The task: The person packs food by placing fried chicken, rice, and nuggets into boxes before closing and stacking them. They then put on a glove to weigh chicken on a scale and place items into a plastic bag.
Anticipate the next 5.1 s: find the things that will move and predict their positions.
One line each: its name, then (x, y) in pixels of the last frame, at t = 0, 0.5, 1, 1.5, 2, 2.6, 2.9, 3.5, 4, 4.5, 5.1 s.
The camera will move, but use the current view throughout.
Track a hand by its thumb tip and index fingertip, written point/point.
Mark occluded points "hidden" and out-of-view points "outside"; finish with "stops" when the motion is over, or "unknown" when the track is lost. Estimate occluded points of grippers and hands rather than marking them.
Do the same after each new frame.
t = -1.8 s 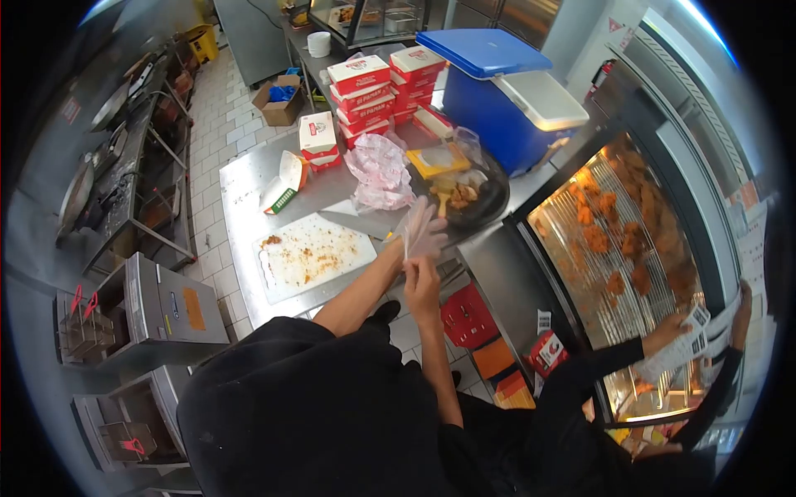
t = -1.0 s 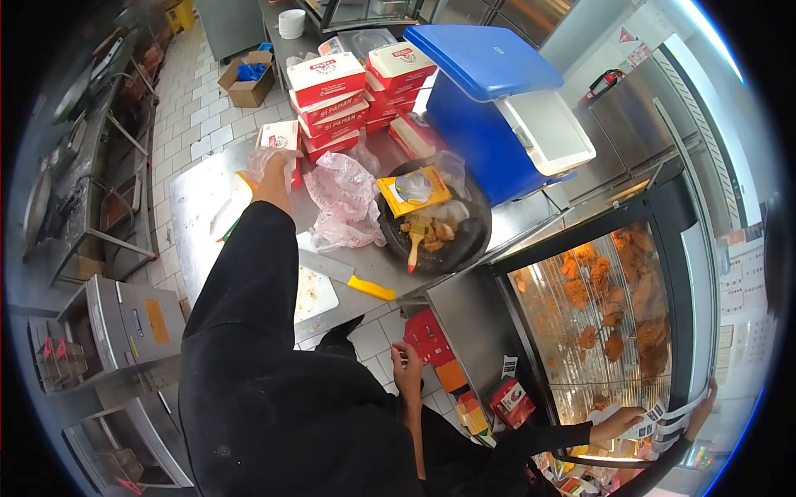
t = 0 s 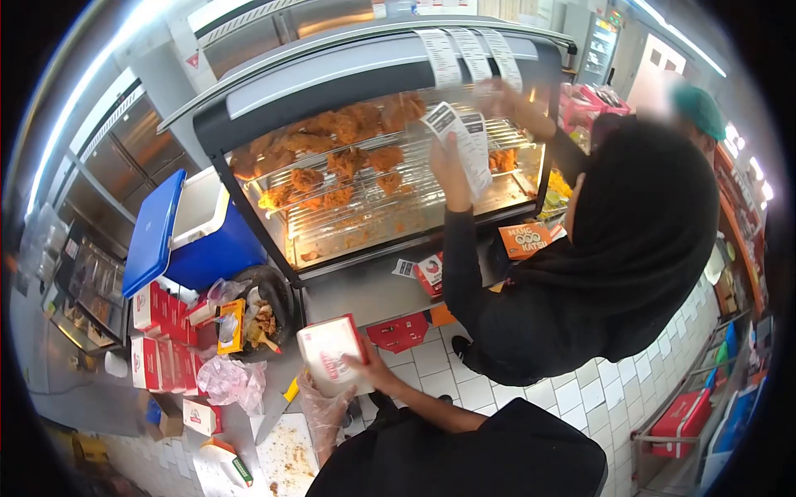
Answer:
red and white meal box: (332, 353) (369, 357) (357, 318) (354, 295) (363, 299) (363, 299) (363, 299) (364, 300) (355, 299) stops
wrapped rice ball: hidden hidden hidden hidden hidden hidden hidden (208, 230) (343, 305) hidden hidden
left hand: (349, 383)/(316, 364) (361, 365)/(359, 351) (327, 343)/(332, 334) (336, 328)/(347, 333) (208, 203)/(206, 209) (231, 239)/(226, 241) (209, 211)/(209, 207) (210, 237)/(210, 226) (360, 302)/(349, 294) (333, 305)/(326, 300) (336, 309)/(334, 309)
right hand: (344, 359)/(349, 332) (375, 389)/(383, 330) (378, 293)/(380, 291) (354, 270)/(345, 264) (360, 290)/(358, 278) (384, 270)/(391, 269) (406, 328)/(412, 324) (386, 295)/(395, 308) (381, 293)/(391, 303) (384, 290)/(391, 299) (383, 227)/(392, 211)

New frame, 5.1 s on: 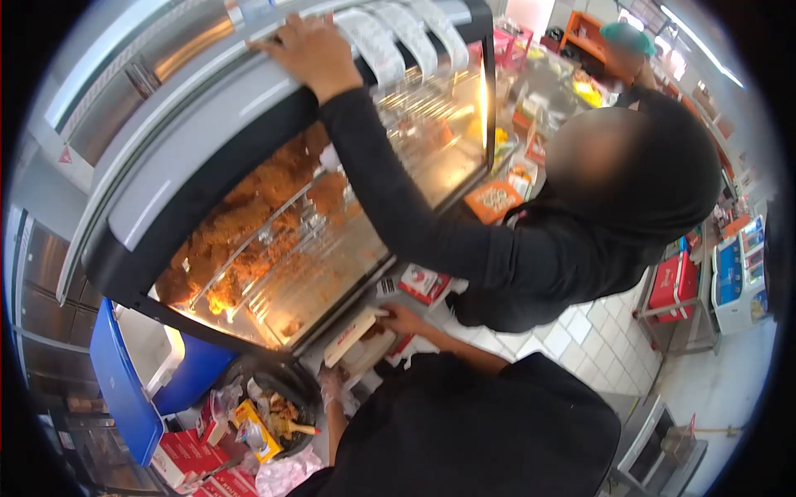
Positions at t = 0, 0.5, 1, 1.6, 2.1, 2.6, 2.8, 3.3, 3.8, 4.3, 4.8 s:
left hand: (338, 358)/(335, 356) (344, 365)/(337, 356) (346, 362)/(341, 360) (346, 355)/(344, 359) (345, 355)/(345, 359) (346, 355)/(346, 361) (345, 355)/(346, 360) (347, 346)/(347, 351) (355, 383)/(364, 391) (420, 372)/(427, 378) (426, 382)/(430, 383)
right hand: (359, 267)/(359, 245) (411, 299)/(410, 279) (410, 295)/(408, 271) (294, 21)/(276, 4) (341, 98)/(316, 75) (422, 288)/(417, 266) (422, 289)/(418, 266) (488, 202)/(489, 203) (505, 147)/(502, 143) (498, 140)/(497, 140) (493, 143)/(494, 143)

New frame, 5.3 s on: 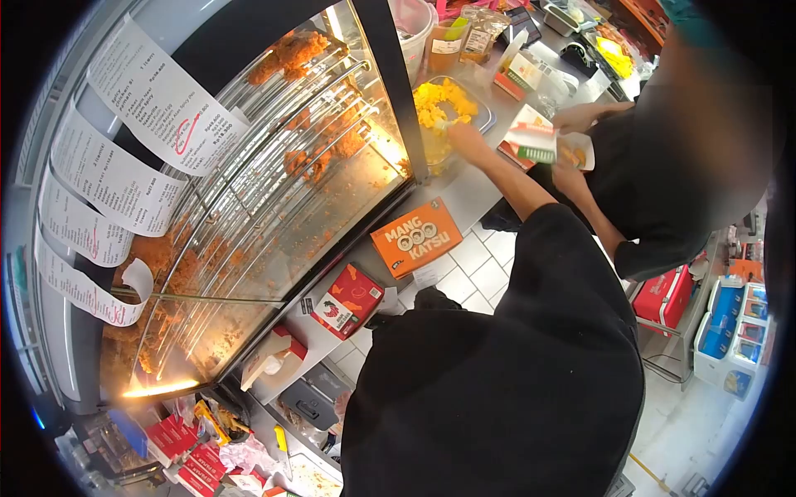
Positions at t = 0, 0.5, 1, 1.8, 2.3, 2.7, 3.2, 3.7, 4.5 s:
light green plastic scoop: (445, 123) (436, 138) (423, 151) (436, 135) (403, 258) (275, 345) (274, 339) (455, 167) (456, 128)
scoopful of yellow food pieces: hidden hidden hidden (431, 131) (387, 268) (268, 353) (263, 359) stops
left hand: (337, 394)/(340, 394) (357, 398)/(359, 398) (371, 405)/(374, 406) (370, 403)/(375, 406) (282, 390)/(287, 382) (254, 366)/(250, 357) (261, 372)/(252, 366) (272, 382)/(266, 379) (395, 378)/(397, 376)
right hand: (455, 133)/(456, 134) (453, 144)/(455, 146) (439, 148)/(442, 154) (448, 132)/(442, 138) (417, 276)/(412, 275) (285, 363)/(284, 360) (286, 359)/(284, 354) (467, 194)/(459, 184) (375, 50)/(367, 41)

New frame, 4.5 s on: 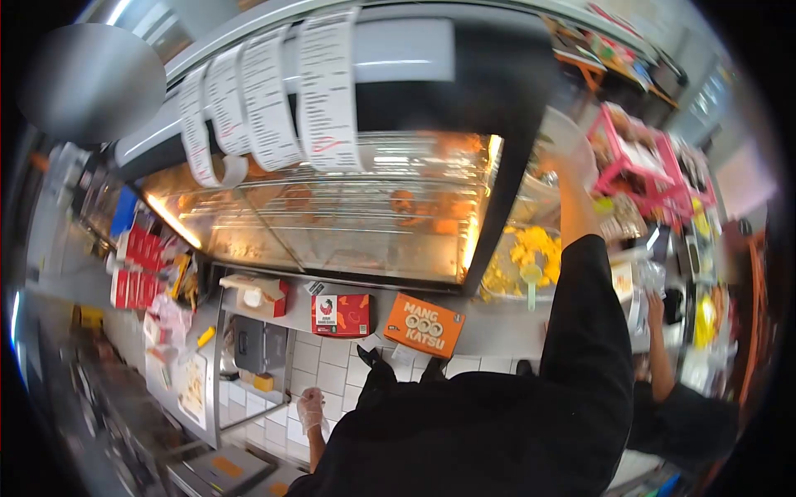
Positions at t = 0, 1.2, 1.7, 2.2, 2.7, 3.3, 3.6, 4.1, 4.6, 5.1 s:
small packets of greens and sauce: hidden hidden (644, 199) (322, 338) (260, 289) (266, 298) (266, 298) (266, 298) (266, 298) hidden
left hand: (317, 390)/(319, 391) (339, 409)/(340, 408) (361, 428)/(358, 427) (303, 406)/(306, 406) (283, 406)/(286, 406) (251, 366)/(255, 367) (259, 359)/(262, 363) (273, 394)/(278, 394) (295, 444)/(300, 444) (275, 417)/(278, 416)
right hand: (533, 170)/(535, 158) (604, 169)/(612, 169) (638, 181)/(640, 182) (313, 319)/(315, 317) (254, 299)/(254, 292) (312, 183)/(320, 177) (325, 126)/(367, 102) (245, 306)/(247, 304) (239, 327)/(235, 322) (279, 403)/(279, 402)

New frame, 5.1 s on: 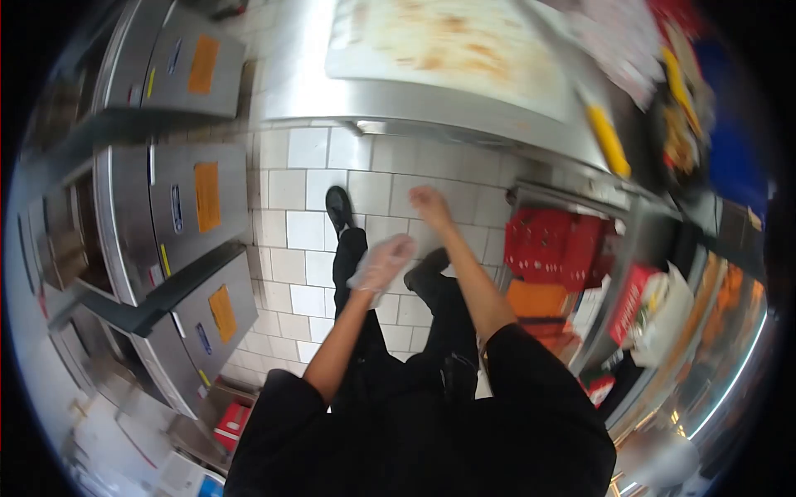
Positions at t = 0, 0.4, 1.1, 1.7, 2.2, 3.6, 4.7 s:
small white, green and orange carton: hidden (404, 87) (412, 91) (415, 206) (591, 213) (217, 141) outside
left hand: (412, 247)/(410, 242) (349, 190)/(350, 192) (339, 177)/(339, 178) (365, 215)/(364, 213) (479, 192)/(466, 191) (211, 286)/(204, 274) outside
right hand: (410, 198)/(409, 195) (399, 78)/(414, 75) (422, 76)/(428, 80) (420, 210)/(425, 209) (591, 237)/(583, 219) (208, 108)/(221, 106) unknown

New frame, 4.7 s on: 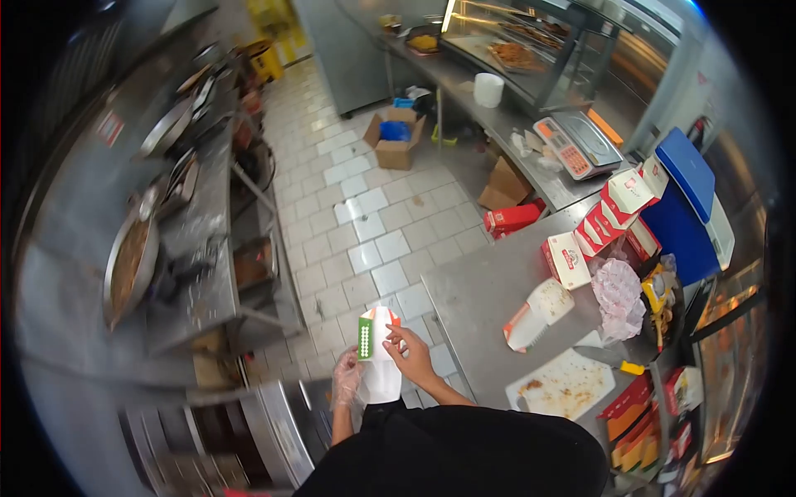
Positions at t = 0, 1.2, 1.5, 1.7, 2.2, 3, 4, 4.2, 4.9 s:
small white, green and orange carton: (379, 353) (585, 132) stops
sliding glass warmer door: hidden (518, 42) (518, 42) (518, 42) (508, 40) (482, 22) stops
handful of fried chicken pieces: hidden hidden hidden hidden hidden (513, 63) (521, 61) (549, 77) (582, 127)
left hand: (365, 361)/(363, 357) (456, 124)/(457, 128) (468, 102)/(472, 103) (500, 71)/(505, 68) (499, 50)/(495, 48) (520, 72)/(517, 66) (521, 64)/(525, 60) (549, 80)/(555, 79) (594, 121)/(589, 122)
right hand: (387, 345)/(392, 327) (592, 134)/(590, 144) (596, 153)/(600, 158) (567, 172)/(579, 173) (570, 169)/(579, 176) (522, 146)/(525, 152) (525, 156)/(525, 161) (520, 158)/(520, 164) (505, 195)/(504, 201)

